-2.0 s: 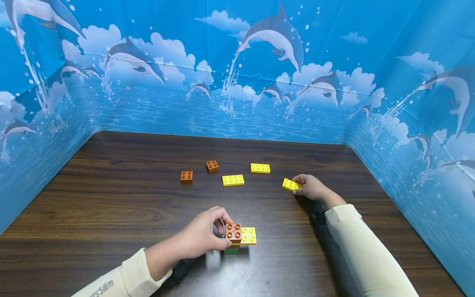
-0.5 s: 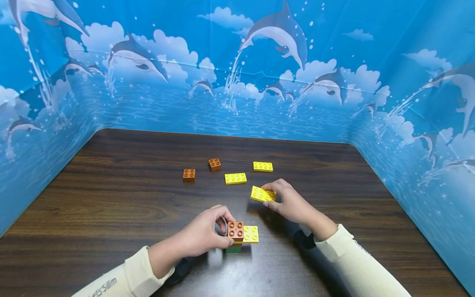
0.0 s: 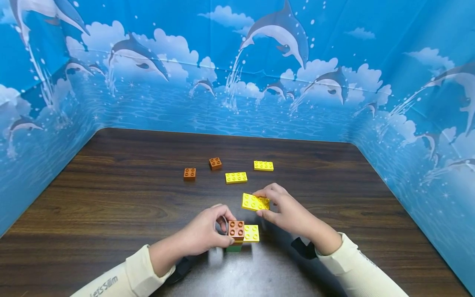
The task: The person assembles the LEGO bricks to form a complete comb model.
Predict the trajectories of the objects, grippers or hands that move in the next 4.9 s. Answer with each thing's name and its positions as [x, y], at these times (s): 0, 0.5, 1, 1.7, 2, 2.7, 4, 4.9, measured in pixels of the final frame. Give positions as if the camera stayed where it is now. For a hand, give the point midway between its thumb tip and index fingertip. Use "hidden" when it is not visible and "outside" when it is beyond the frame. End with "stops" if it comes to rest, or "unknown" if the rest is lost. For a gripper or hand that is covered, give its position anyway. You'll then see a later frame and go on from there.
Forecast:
yellow 2x4 LEGO plate: [256, 202] [251, 214] [247, 224] [246, 225] stops
right hand: [250, 206] [245, 217] [242, 227] [240, 228] stops

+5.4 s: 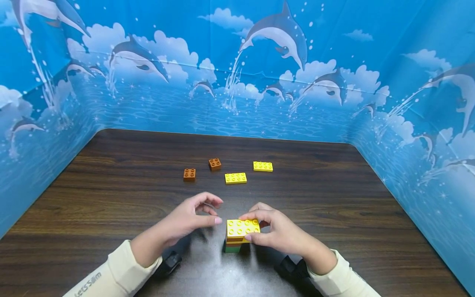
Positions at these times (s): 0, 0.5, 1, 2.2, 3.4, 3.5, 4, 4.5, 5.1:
brown 2x2 LEGO brick: [189, 175] [189, 175] [189, 175] [189, 175] [192, 169] [192, 168] [199, 166] [211, 174] [221, 198]
left hand: [216, 211] [189, 173] [179, 164] [184, 173] [186, 169] [186, 168] [194, 167] [205, 175] [217, 199]

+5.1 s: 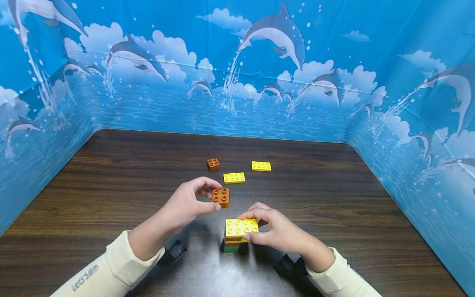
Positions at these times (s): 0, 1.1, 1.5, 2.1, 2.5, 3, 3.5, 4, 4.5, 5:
brown 2x2 LEGO brick: [220, 197] [233, 222] stops
left hand: [216, 198] [229, 223] stops
right hand: [236, 228] [236, 228] [235, 228] [235, 227] [235, 226] [233, 222] [234, 224] [235, 223] [238, 181] [232, 172]

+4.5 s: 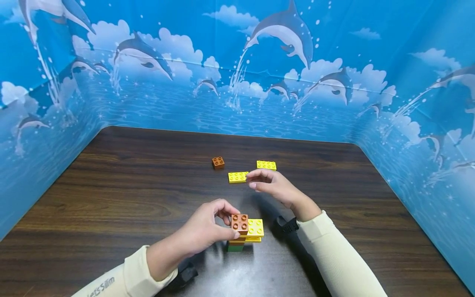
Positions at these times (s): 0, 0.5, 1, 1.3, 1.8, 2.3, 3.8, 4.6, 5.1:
yellow 2x4 LEGO plate: [239, 177] [239, 177] [239, 177] [238, 177] [238, 177] [240, 175] [257, 206] [255, 219] [254, 221]
right hand: [243, 181] [237, 172] [234, 175] [233, 176] [233, 178] [235, 175] [251, 207] [248, 220] [245, 222]

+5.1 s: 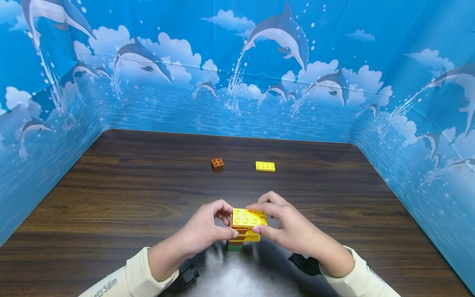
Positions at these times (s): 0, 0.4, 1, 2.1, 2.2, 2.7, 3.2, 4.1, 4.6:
left hand: [231, 224] [231, 224] [232, 223] [232, 219] [232, 220] [232, 220] [230, 217] [207, 161] [206, 159]

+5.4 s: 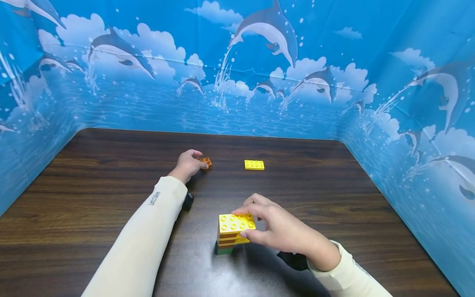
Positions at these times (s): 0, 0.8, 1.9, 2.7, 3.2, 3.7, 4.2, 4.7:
brown 2x2 LEGO brick: [206, 163] [207, 163] [207, 156] [214, 164] [222, 181] [229, 199] [230, 215] [231, 221]
left hand: [198, 161] [200, 163] [200, 156] [207, 164] [213, 181] [220, 199] [223, 214] [225, 220]

